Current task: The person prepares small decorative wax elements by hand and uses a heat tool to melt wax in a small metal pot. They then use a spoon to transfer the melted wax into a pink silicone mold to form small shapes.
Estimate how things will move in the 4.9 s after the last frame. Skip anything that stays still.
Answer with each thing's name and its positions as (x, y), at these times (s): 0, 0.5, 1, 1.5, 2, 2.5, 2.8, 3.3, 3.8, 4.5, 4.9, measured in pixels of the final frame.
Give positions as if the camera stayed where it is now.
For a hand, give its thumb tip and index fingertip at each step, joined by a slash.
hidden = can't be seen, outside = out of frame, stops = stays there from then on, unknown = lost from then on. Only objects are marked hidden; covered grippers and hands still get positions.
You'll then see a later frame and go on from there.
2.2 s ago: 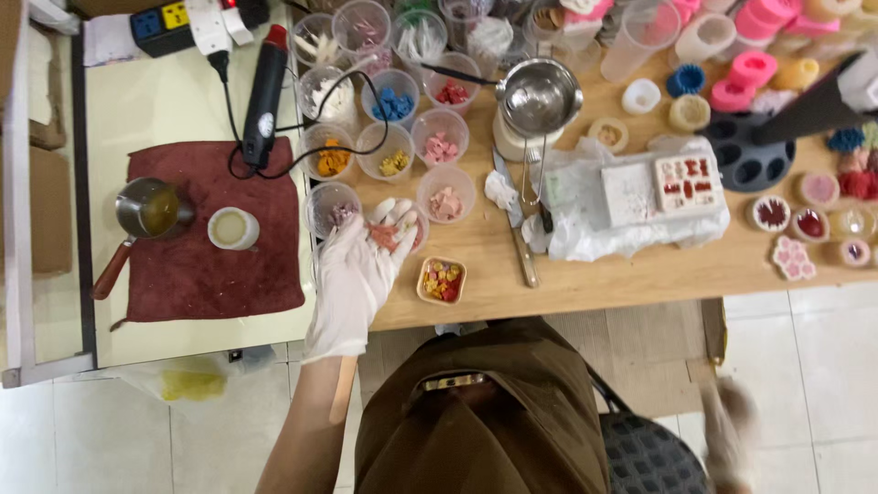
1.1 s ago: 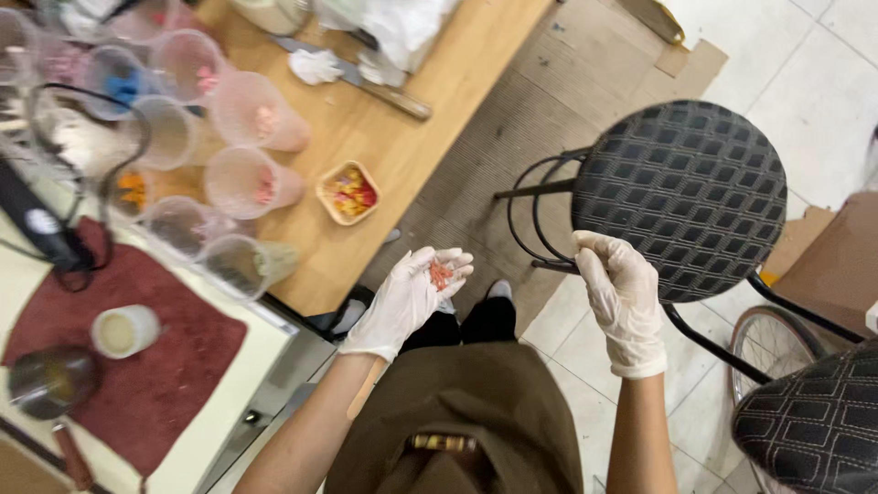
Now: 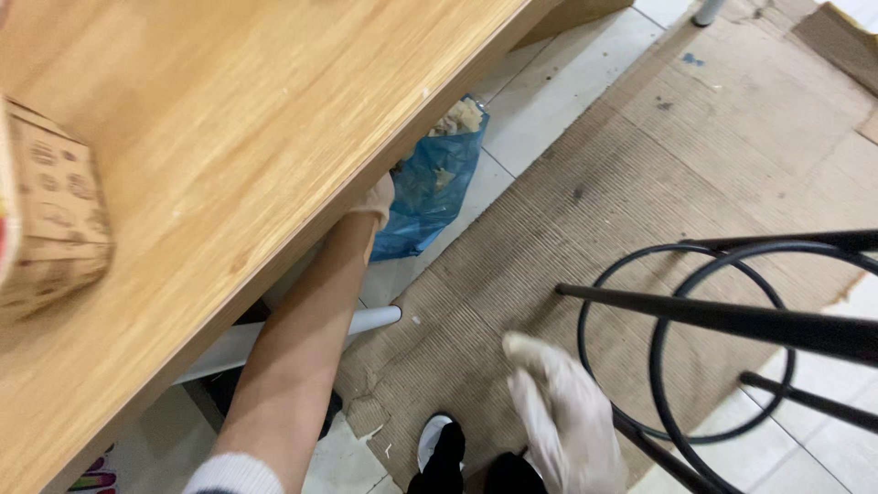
left hand: (357, 140)/(359, 135) outside unknown

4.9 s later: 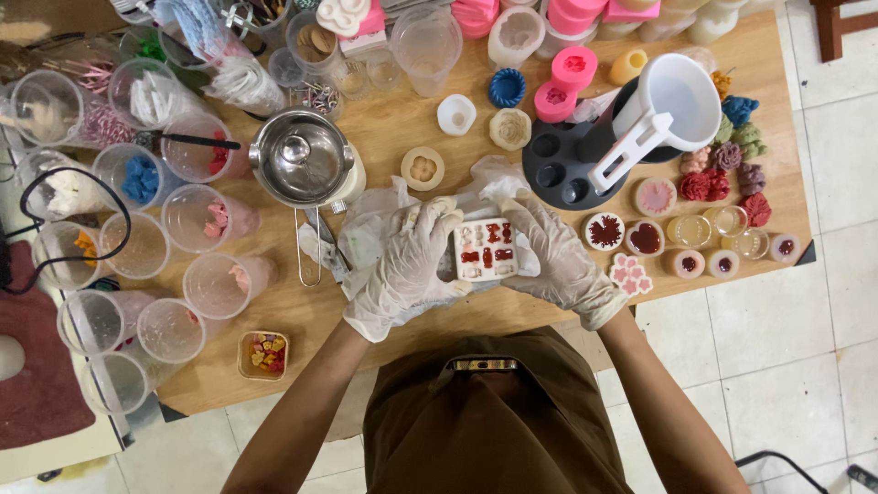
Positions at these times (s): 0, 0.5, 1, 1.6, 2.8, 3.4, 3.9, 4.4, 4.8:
white silicone mold with red wax shapes: (486, 248) (548, 257) (696, 249) (756, 198) (708, 163) (740, 162) (740, 162) (740, 162) hidden
left hand: (467, 285)/(461, 215) (519, 297)/(526, 219) (679, 276)/(686, 209) (735, 232)/(751, 165) (714, 186)/(715, 132) (623, 227)/(616, 190) (381, 249)/(358, 224) (300, 309)/(261, 294) (201, 326)/(128, 339)
right hand: (503, 283)/(501, 210) (566, 290)/(579, 211) (714, 281)/(741, 204) (771, 227)/(797, 161) (728, 188)/(738, 126) (724, 228)/(719, 174) (548, 241)/(524, 218) (456, 228)/(442, 213) (417, 238)/(401, 221)

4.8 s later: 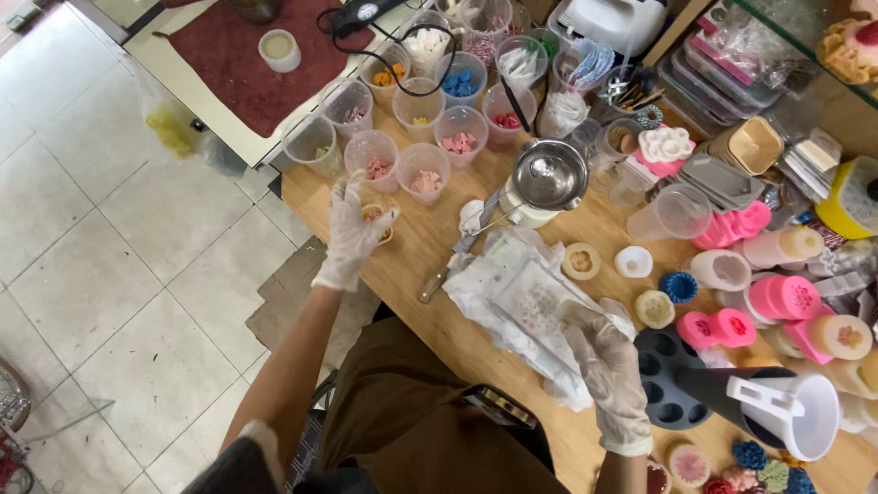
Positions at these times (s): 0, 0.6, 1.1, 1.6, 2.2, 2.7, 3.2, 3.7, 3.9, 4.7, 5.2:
clear plastic cup: (372, 159) (336, 101) (499, 137) (503, 116) (534, 110) (544, 118) (541, 117) (539, 123) (539, 114) (539, 118) (464, 58)
small metal spoon: (542, 170) (542, 170) hidden hidden (557, 219) (554, 220) (549, 213) (553, 211) (555, 211) (550, 204) (549, 193)
dusty pink wax chunks: (376, 167) (348, 112) (458, 157) (536, 189) (527, 193) stops
left hand: (396, 213)/(363, 171) (360, 143)/(314, 80) (497, 182)/(531, 88) (529, 166)/(576, 156) (556, 167)/(598, 169) (553, 184)/(591, 194) (552, 184)/(591, 190) (537, 201)/(585, 190) (544, 179)/(584, 177) (548, 179)/(590, 176) (465, 121)/(459, 8)
right hand: (569, 335)/(568, 314) (523, 276)/(531, 263) (517, 221)/(524, 208) (552, 210)/(558, 208) (577, 229)/(566, 232) (578, 239)/(561, 240) (579, 242)/(564, 248) (557, 198)/(549, 199) (563, 220)/(559, 225) (557, 217)/(547, 229) (569, 221)/(563, 231)

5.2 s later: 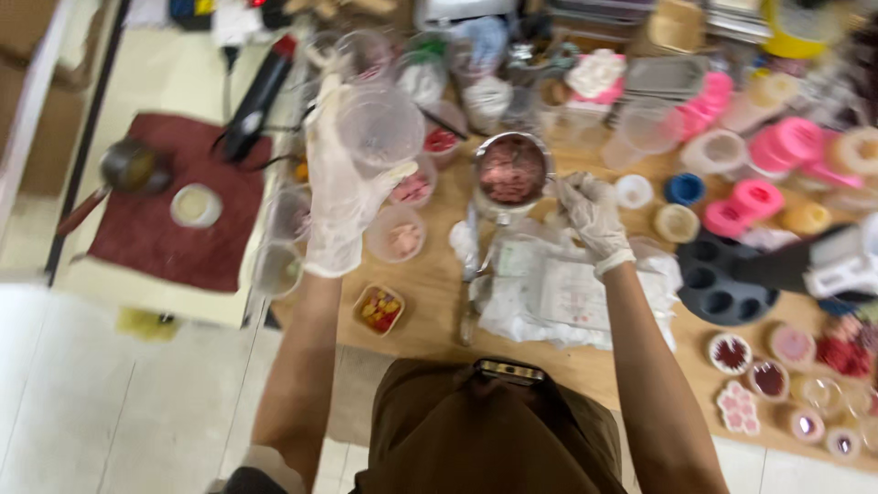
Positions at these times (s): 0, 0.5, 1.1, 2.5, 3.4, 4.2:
clear plastic cup: (379, 128) (315, 269) (324, 271) stops
left hand: (415, 176)/(344, 90) (359, 277)/(283, 259) (378, 285)/(307, 266) (500, 225)/(511, 235) (447, 305)/(446, 272) (279, 138)/(247, 117)
right hand: (556, 183)/(556, 194) (570, 193)/(576, 167) (586, 234)/(589, 212) (573, 245)/(570, 233) (582, 257)/(582, 247) (590, 259)/(593, 251)

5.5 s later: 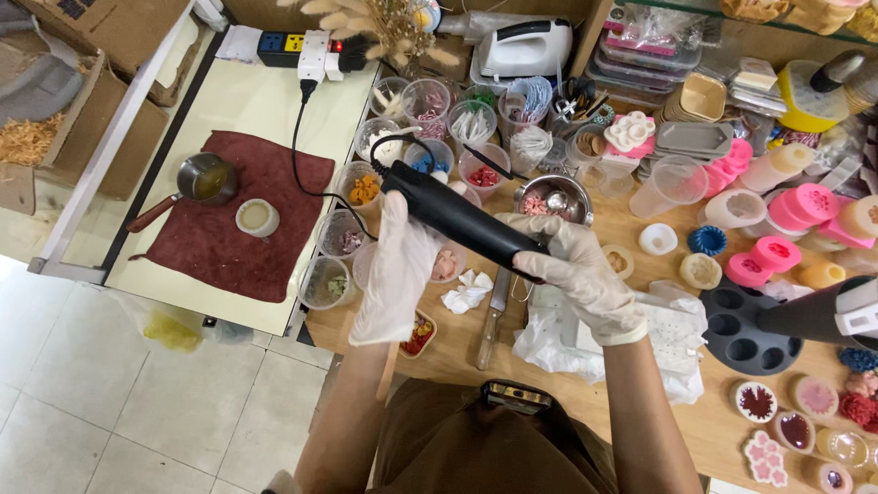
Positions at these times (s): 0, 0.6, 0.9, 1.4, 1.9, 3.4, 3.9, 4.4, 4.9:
black heat gun with red tip: (464, 222) (475, 181) (484, 175) (502, 164) (514, 155) (516, 164) (516, 176) stops
small metal spoon: (558, 202) (558, 202) (558, 202) (554, 195) (556, 201) (564, 230) (563, 231) (555, 220) (553, 221)
left hand: (390, 202)/(424, 180) (466, 182)/(451, 163) (473, 174)/(456, 152) (506, 167)/(493, 135) (516, 159)/(505, 126) (521, 167)/(511, 133) (518, 180)/(509, 149) (516, 184)/(504, 152) (514, 182)/(502, 151)
right hand: (518, 261)/(509, 233) (597, 248)/(601, 242) (552, 244)/(571, 255) (576, 216)/(581, 221) (578, 213)/(576, 223) (571, 258)/(573, 237) stops

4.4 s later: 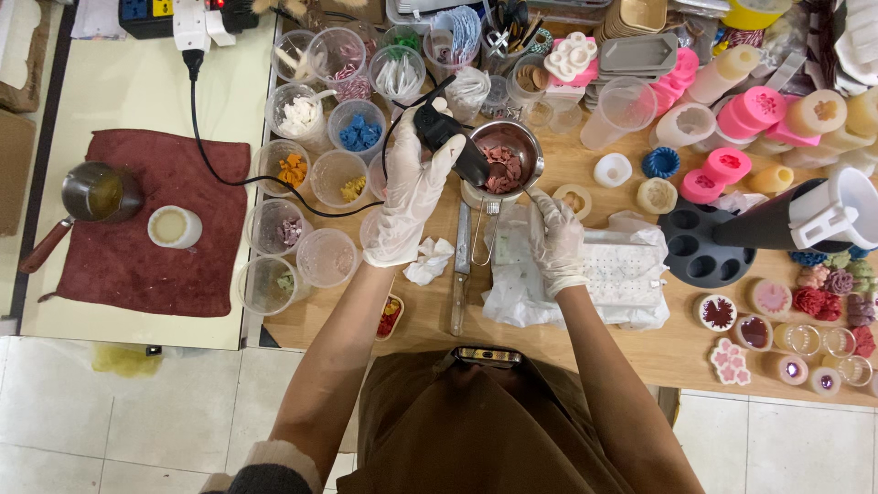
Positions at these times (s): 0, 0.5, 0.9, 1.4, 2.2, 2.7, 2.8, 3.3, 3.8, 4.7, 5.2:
black heat gun with red tip: (453, 144) (450, 144) (451, 145) (444, 143) (433, 137) (430, 137) (430, 136) (423, 132) stops
small metal spoon: (508, 177) (506, 178) (507, 176) (512, 160) (526, 154) (523, 162) (521, 157) (519, 143) (512, 171) (502, 166) (507, 149)
left hand: (459, 142)/(439, 105) (456, 141)/(436, 105) (454, 139)/(435, 103) (445, 140)/(423, 103) (434, 137)/(412, 102) (431, 133)/(407, 100) (430, 133)/(408, 101) (423, 132)/(397, 100) stops
right hand: (535, 212)/(532, 188) (535, 212)/(532, 190) (535, 208)/(534, 190) (527, 164)/(529, 163) (550, 132)/(546, 150) (539, 158)/(545, 165) (547, 149)/(549, 162) (542, 146)/(546, 147) (537, 184)/(529, 171) (521, 170)/(520, 163) (520, 149)/(527, 149)

